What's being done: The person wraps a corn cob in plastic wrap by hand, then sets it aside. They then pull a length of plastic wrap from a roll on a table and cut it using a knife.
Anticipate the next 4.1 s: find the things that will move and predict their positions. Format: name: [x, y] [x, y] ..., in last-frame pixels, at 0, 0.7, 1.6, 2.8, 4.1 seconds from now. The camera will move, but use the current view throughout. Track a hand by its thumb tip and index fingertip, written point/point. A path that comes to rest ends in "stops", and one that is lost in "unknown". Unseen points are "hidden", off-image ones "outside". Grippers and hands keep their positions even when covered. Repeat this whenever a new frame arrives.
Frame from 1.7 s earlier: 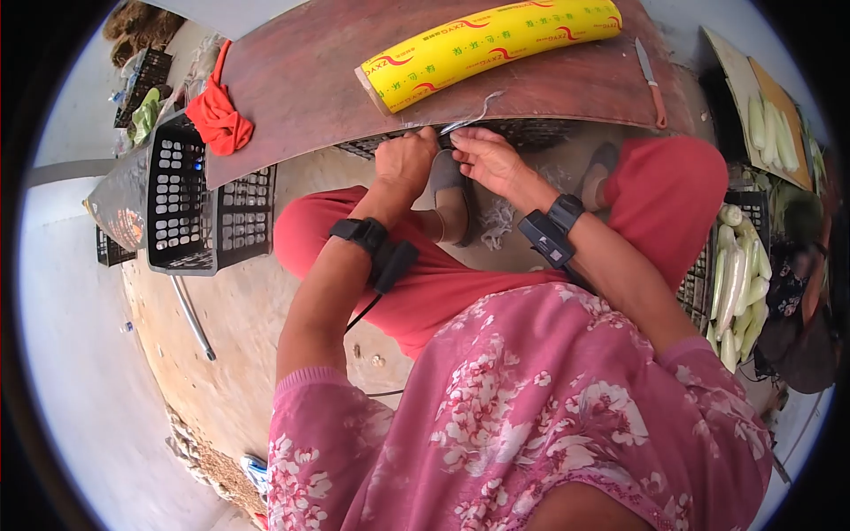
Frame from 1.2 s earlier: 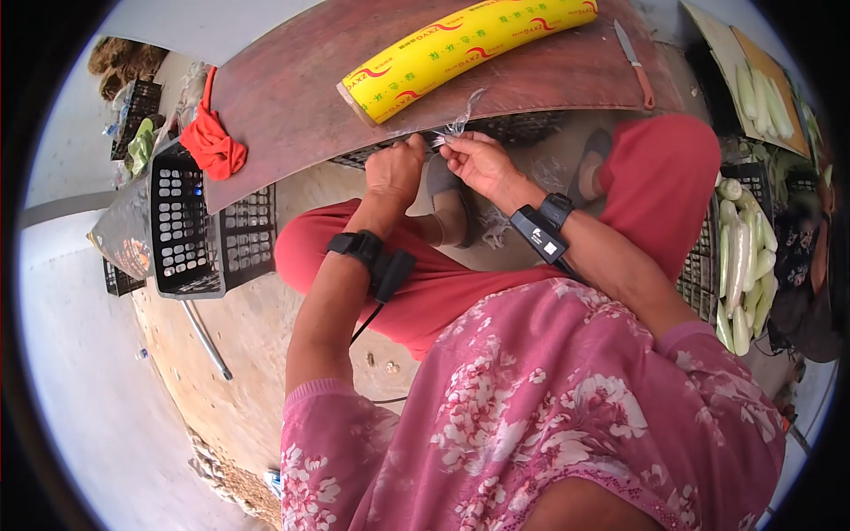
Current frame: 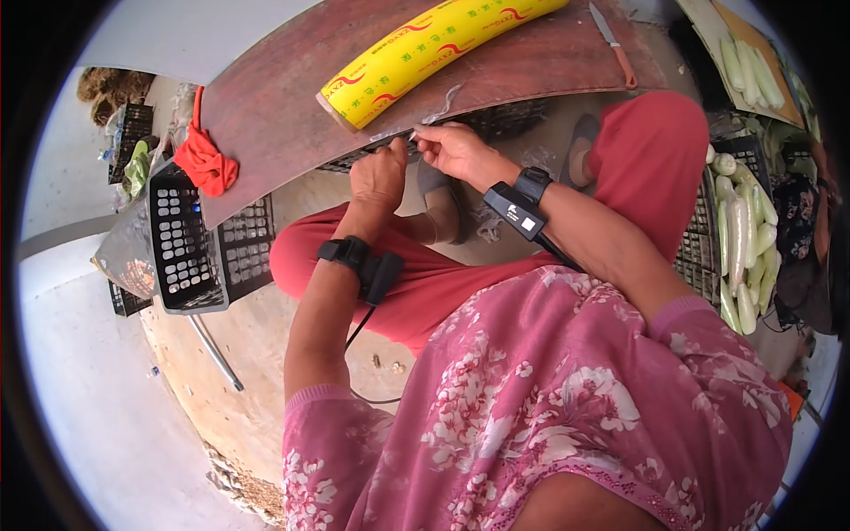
left hand: [393, 160]/[393, 151] [398, 169]/[389, 152] [415, 134]/[424, 134] stops
right hand: [415, 126]/[420, 127] [412, 130]/[416, 135] [428, 142]/[431, 146] [429, 129]/[434, 133] [428, 129]/[430, 131]

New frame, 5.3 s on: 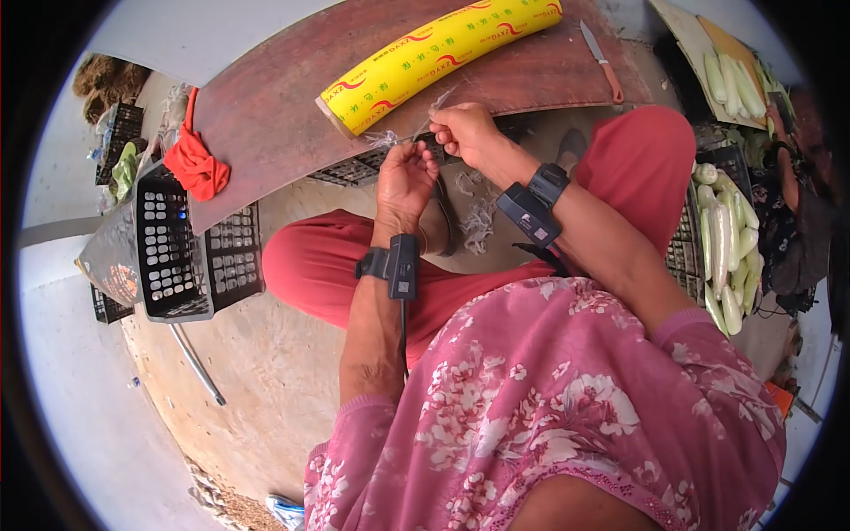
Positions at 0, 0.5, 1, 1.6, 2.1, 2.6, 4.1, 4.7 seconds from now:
left hand: [408, 144]/[414, 144] [402, 141]/[407, 136] [406, 142]/[411, 138] [410, 144]/[414, 141] [412, 145]/[410, 145] [411, 145]/[409, 146] [458, 155]/[459, 147] [454, 131]/[462, 130]
right hand: [433, 116]/[435, 121] [451, 123]/[453, 130] [440, 104]/[443, 115] [466, 127]/[466, 136] [465, 130]/[469, 137] [466, 130]/[472, 134] stops

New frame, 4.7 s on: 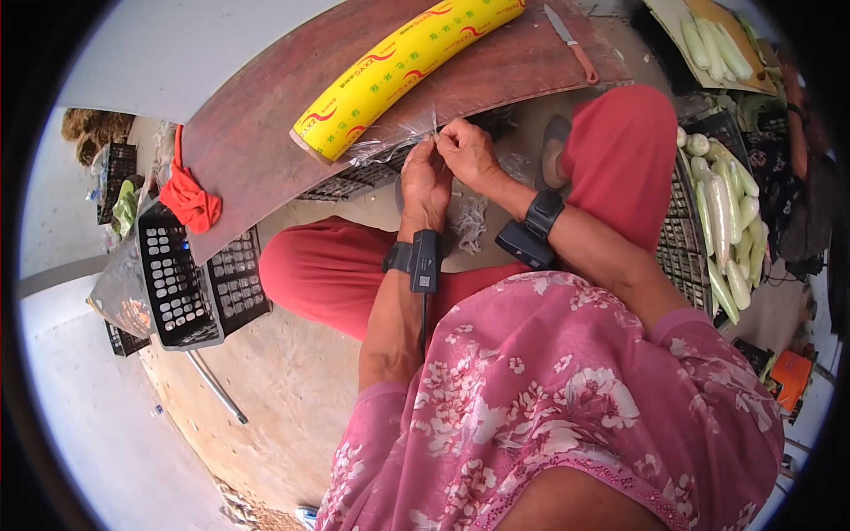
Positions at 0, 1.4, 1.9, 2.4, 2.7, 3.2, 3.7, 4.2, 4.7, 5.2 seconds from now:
left hand: [426, 137]/[434, 135] [419, 137]/[425, 139] [425, 140]/[425, 142] [428, 138]/[427, 141] [429, 137]/[429, 140] [431, 141]/[430, 141] [445, 135]/[444, 133] [408, 145]/[411, 144] [390, 155]/[393, 156] [395, 161]/[398, 158]
right hand: [438, 135]/[445, 135] [449, 116]/[448, 126] [462, 118]/[456, 126] [460, 122]/[460, 132] [432, 123]/[449, 122] [457, 130]/[461, 136] [460, 133]/[462, 139] [459, 133]/[462, 139] [458, 133]/[462, 137] [459, 126]/[459, 125]

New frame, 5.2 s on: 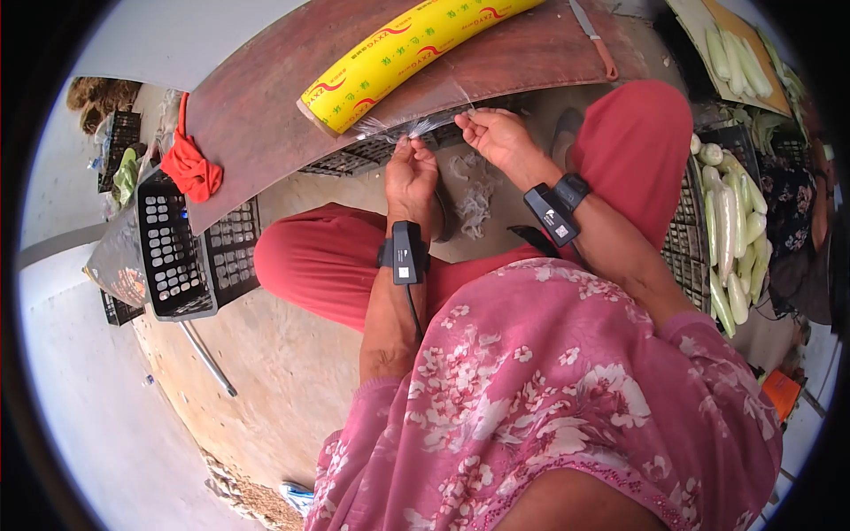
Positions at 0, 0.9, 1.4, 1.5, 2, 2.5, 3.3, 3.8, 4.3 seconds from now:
left hand: [403, 139]/[406, 137] [390, 140]/[394, 137] [378, 137]/[386, 137] [379, 137]/[386, 137] [376, 140]/[390, 139] [377, 137]/[384, 137] [369, 165]/[378, 156] [370, 169]/[372, 165] [382, 166]/[376, 158]

